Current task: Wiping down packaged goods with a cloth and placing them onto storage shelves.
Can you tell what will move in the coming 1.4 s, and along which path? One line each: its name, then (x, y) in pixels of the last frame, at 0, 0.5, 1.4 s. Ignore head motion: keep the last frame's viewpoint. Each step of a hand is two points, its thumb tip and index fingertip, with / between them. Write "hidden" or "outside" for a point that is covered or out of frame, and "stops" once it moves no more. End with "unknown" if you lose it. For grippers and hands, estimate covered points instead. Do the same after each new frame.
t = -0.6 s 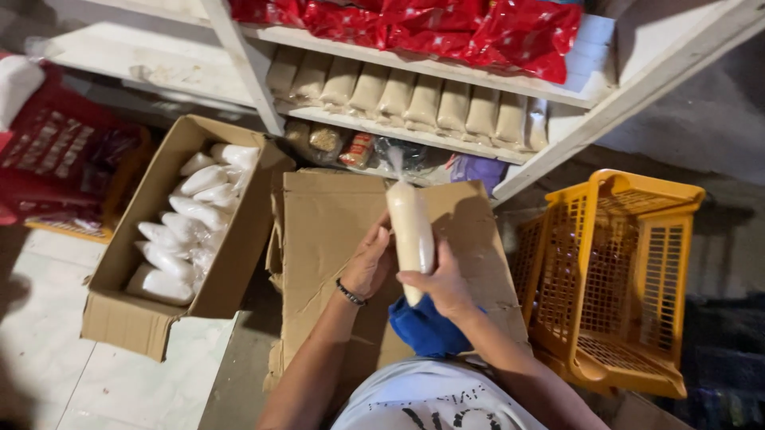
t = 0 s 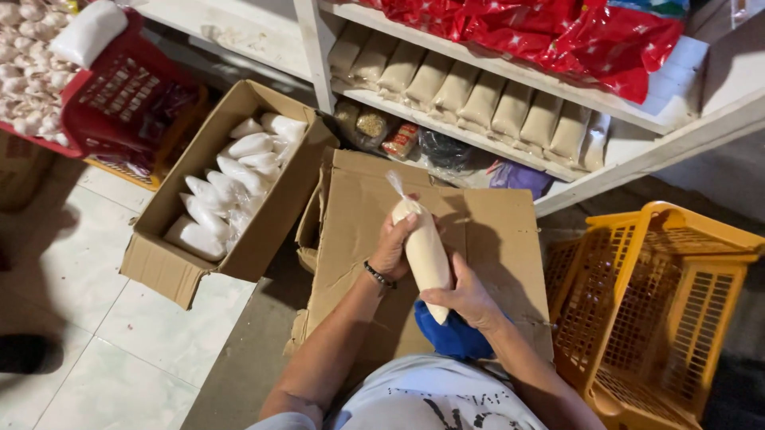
clear plastic bag of beige sugar: (424, 253) (421, 244) (541, 177)
left hand: (413, 217)/(418, 196) (389, 203)/(419, 195) (467, 299)/(477, 257)
right hand: (425, 294)/(432, 248) (415, 294)/(444, 247) (528, 197)/(548, 176)

